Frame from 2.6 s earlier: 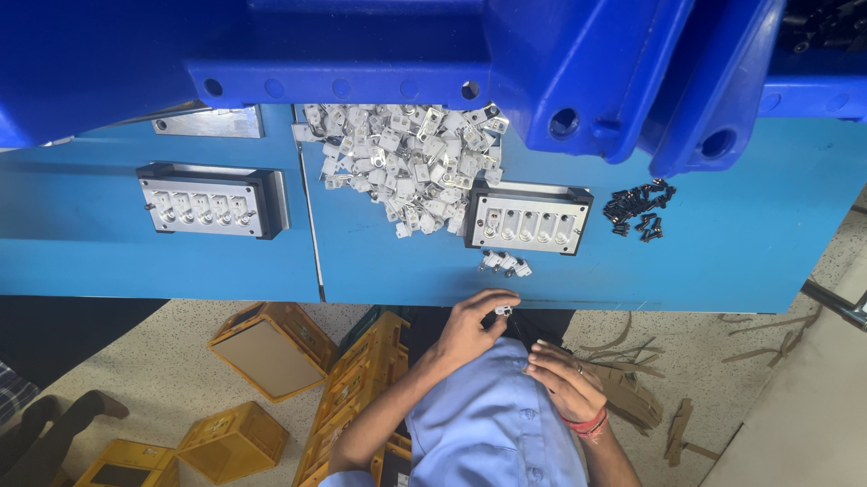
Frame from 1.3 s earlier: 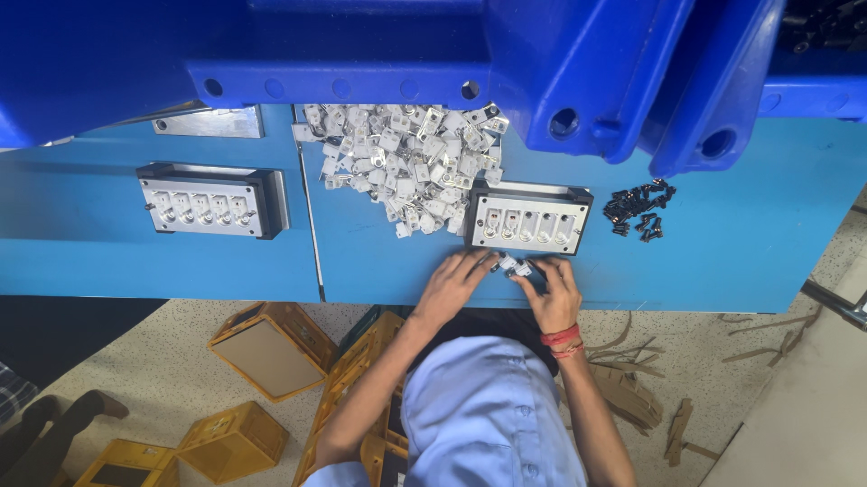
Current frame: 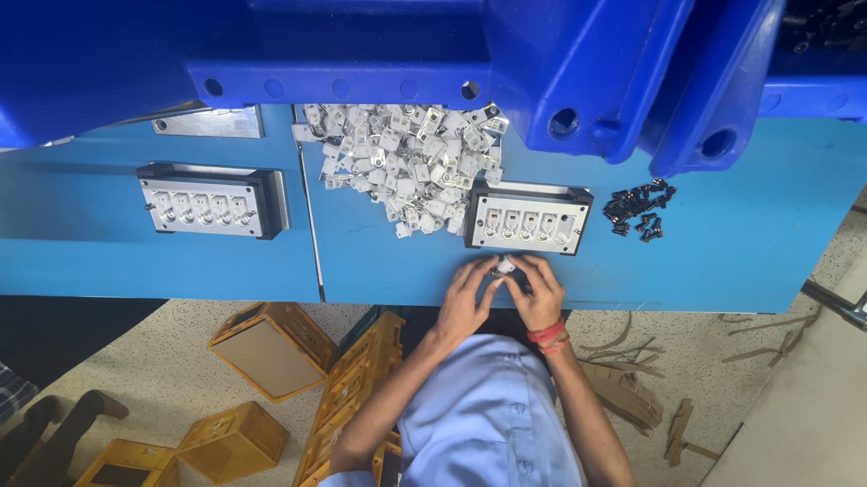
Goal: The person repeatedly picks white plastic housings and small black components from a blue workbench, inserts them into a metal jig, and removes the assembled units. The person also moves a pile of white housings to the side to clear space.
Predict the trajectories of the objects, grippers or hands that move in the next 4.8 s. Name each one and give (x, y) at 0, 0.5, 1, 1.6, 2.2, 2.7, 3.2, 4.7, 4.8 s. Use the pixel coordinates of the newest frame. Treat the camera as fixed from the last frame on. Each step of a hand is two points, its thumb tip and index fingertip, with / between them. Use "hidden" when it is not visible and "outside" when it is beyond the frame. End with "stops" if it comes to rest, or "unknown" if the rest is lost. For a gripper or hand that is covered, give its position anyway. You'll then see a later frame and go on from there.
metal jig plate with five slots: (528, 225) (529, 225) (530, 260) (140, 250) (128, 225) stops
left hand: (496, 282)/(494, 257) (517, 257)/(529, 249) (522, 279)/(526, 269) (123, 265)/(142, 240) (202, 269)/(216, 258) (496, 242)/(483, 219) (451, 222)/(450, 200) (331, 142)/(314, 116) (336, 163)/(325, 140)
right hand: (502, 275)/(512, 257) (562, 240)/(583, 214) (594, 275)/(604, 266) (592, 269)/(601, 264) (590, 271)/(597, 264) (591, 263)/(597, 264) (592, 260)/(597, 264) stops

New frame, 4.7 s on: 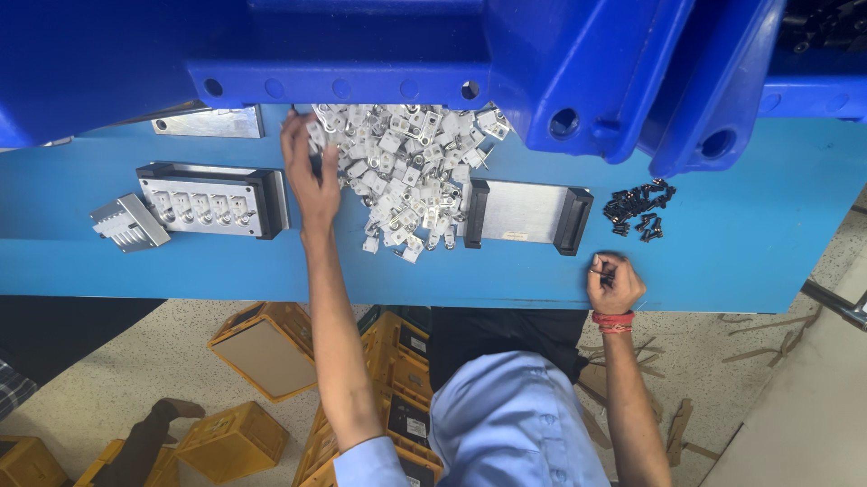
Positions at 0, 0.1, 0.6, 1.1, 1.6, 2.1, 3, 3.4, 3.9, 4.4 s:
pile of white plastic housings: (406, 169) (409, 171) (418, 176) stops
left hand: (333, 141)/(315, 115) (338, 162)/(327, 138) (400, 236)/(369, 194) (523, 160)/(527, 151) (367, 206)/(359, 172) (366, 182)/(360, 138) (333, 141)/(322, 98) (375, 231)/(363, 182) (363, 258)/(344, 221) (461, 283)/(385, 266)

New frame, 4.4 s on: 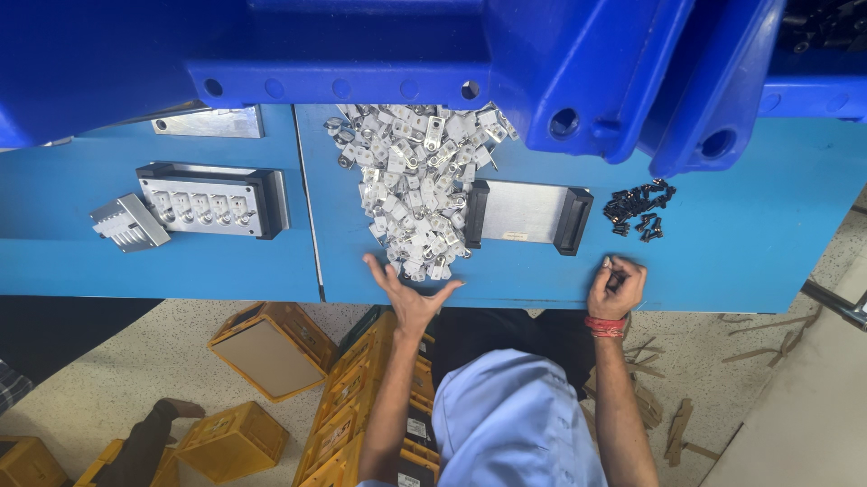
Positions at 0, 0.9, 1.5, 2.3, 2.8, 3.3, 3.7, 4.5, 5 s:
left hand: (460, 283)/(385, 266) (467, 257)/(430, 247) (461, 254)/(427, 243) (458, 262)/(422, 248) (453, 263)/(422, 251) (448, 262)/(422, 247) (448, 260)/(425, 246) (447, 261)/(426, 253) (446, 261)/(428, 253)
right hand: (609, 261)/(617, 258) (668, 245)/(674, 235) (649, 253)/(644, 245) (658, 247)/(658, 240) stops

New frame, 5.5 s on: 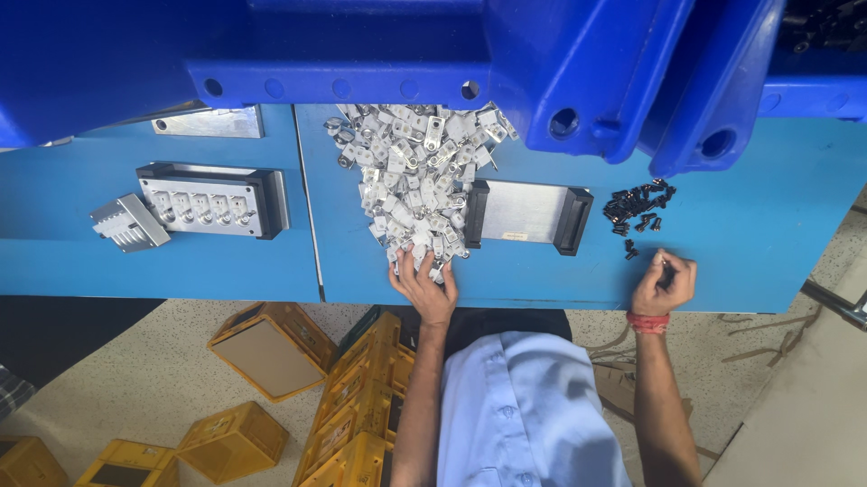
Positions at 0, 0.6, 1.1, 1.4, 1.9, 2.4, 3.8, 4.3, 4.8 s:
small black component: hidden hidden hidden hidden hidden hidden (558, 314) (598, 225) (598, 225)
left hand: (446, 262)/(427, 252) (470, 274)/(445, 265) (802, 60)/(851, 12) (211, 240)/(209, 214) (200, 283)/(206, 262) (478, 271)/(488, 265) (558, 316)/(553, 316) (542, 296)/(544, 280) (535, 285)/(545, 278)
right hand: (662, 253)/(663, 250) (592, 262)/(593, 255) (591, 284)/(597, 278) (612, 243)/(620, 237) (611, 196)/(623, 190) (555, 291)/(566, 278) (549, 321)/(559, 302) (599, 159)/(612, 148) (591, 231)/(595, 227)

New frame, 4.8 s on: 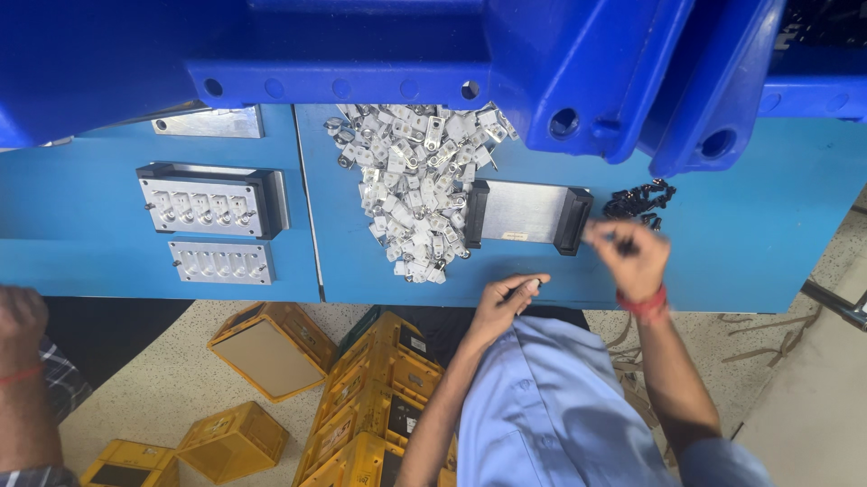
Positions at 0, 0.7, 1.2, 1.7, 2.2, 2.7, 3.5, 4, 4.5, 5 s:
left hand: (536, 286)/(546, 279) (552, 338)/(546, 340) (535, 302)/(539, 296) (530, 285)/(534, 278) (551, 322)/(554, 297) (544, 307)/(542, 297) (538, 288)/(548, 281) (552, 312)/(552, 306) (544, 301)/(545, 290) (528, 281)/(534, 271)
right hand: (592, 232)/(596, 228) (556, 353)/(549, 326) (611, 210)/(621, 198) (595, 179)/(605, 171) (554, 336)/(572, 323) (572, 283)/(591, 259) (605, 210)/(623, 227) (567, 317)/(566, 311) (571, 289)/(585, 266) (651, 108)/(657, 113)

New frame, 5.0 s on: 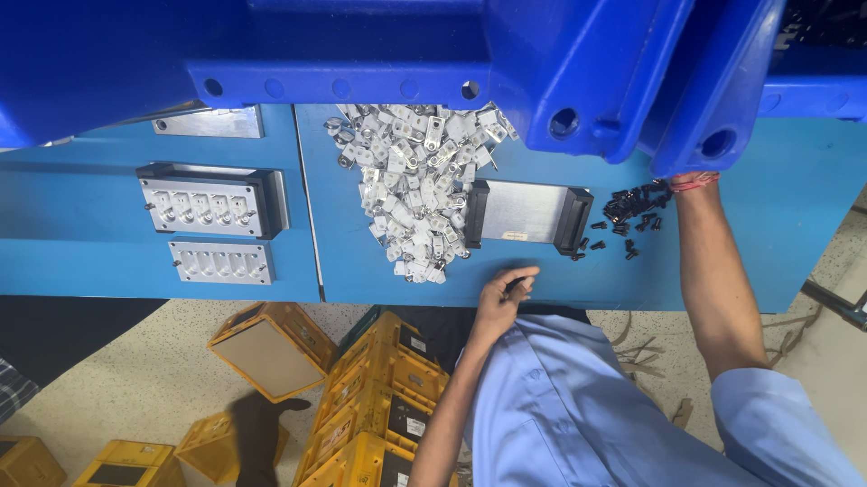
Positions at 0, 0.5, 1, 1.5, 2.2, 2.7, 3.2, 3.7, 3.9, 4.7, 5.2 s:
small black component: hidden hidden hidden hidden hidden hidden (559, 319) (556, 339) (552, 298) (564, 272) (564, 272)
left hand: (530, 281)/(536, 270) (546, 303)/(552, 288) (545, 344)/(551, 331) (547, 345)/(556, 328) (545, 283)/(556, 284) (544, 291)/(549, 284) (552, 319)/(554, 314) (552, 347)/(543, 338) (551, 311)/(539, 291) (528, 289)/(532, 275) (534, 306)/(537, 303)
right hand: (654, 107)/(660, 112) (556, 316)/(567, 301) (550, 358)/(562, 342) (555, 356)/(563, 341) (625, 184)/(638, 174) (619, 138)/(635, 125) (560, 330)/(565, 317) (550, 346)/(552, 331) (545, 307)/(559, 290) (616, 183)/(610, 181) (549, 317)/(556, 311)

